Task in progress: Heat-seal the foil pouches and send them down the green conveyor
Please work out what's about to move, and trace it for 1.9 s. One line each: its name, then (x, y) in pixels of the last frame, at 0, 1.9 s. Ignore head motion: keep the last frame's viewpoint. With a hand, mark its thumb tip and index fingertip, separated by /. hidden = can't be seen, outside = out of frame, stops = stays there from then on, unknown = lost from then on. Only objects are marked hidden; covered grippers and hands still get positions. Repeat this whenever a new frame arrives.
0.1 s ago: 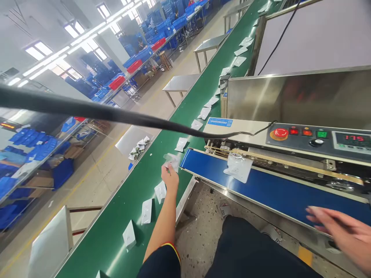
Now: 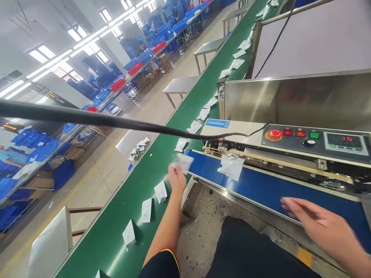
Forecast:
white foil pouch: (183, 163) (236, 168)
white foil pouch: (161, 191) (180, 182)
left hand: (178, 165)/(181, 167) (172, 178)/(175, 181)
right hand: (277, 198)/(275, 198) (262, 207)/(259, 205)

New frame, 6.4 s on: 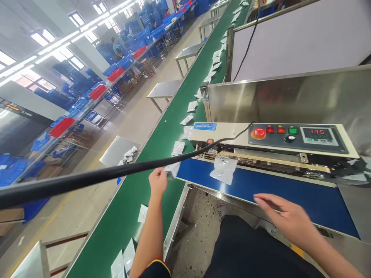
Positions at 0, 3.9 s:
left hand: (164, 171)/(167, 174) (164, 203)/(158, 198)

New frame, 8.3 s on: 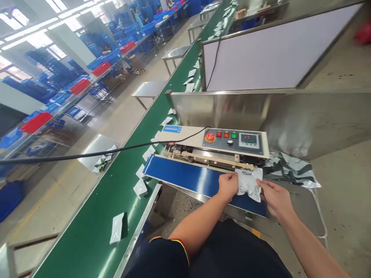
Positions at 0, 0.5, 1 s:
white foil pouch: (249, 184) (223, 176) (223, 176)
white foil pouch: (140, 188) (141, 170) (148, 173)
left hand: (241, 172)/(240, 184) (147, 175)/(142, 173) (150, 171)/(152, 173)

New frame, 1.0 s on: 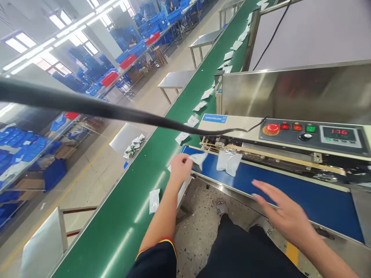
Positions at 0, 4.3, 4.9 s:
white foil pouch: hidden (169, 168) (358, 213)
left hand: (189, 159)/(191, 162) (165, 165)/(167, 168) (344, 203)/(333, 210)
right hand: (258, 196)/(253, 186) (258, 202)/(258, 201) (367, 216)/(346, 213)

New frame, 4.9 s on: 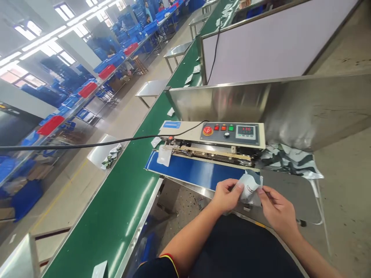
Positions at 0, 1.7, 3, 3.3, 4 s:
white foil pouch: (250, 188) (181, 154) hidden hidden hidden
white foil pouch: hidden (321, 169) (202, 161) stops
white foil pouch: hidden hidden (302, 178) (283, 183) (222, 165)
left hand: (242, 182)/(243, 189) (292, 171)/(295, 174) (288, 173)/(293, 174) (269, 170)/(270, 181) (224, 167)/(225, 170)
right hand: (255, 189)/(253, 189) (324, 170)/(324, 181) unknown

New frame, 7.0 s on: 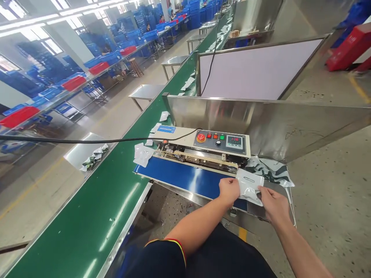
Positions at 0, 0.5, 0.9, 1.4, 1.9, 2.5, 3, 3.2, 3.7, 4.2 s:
white foil pouch: (250, 186) (215, 176) (196, 167) (196, 167) (196, 167) (196, 167) hidden hidden hidden hidden
white foil pouch: hidden hidden (286, 162) (277, 180) (232, 168) (179, 148) stops
white foil pouch: hidden hidden hidden hidden (256, 160) (278, 183) (245, 181) (232, 175) (202, 168) (202, 168)
white foil pouch: hidden hidden hidden hidden hidden hidden hidden hidden (255, 164) (259, 185)
left hand: (238, 178)/(238, 189) (206, 176)/(206, 175) (261, 187)/(259, 177) (249, 180)/(245, 194) (214, 171)/(214, 171) (261, 181)/(266, 180) (234, 173)/(236, 181) (222, 170)/(222, 174) (231, 179)/(234, 179) (250, 180)/(254, 186)

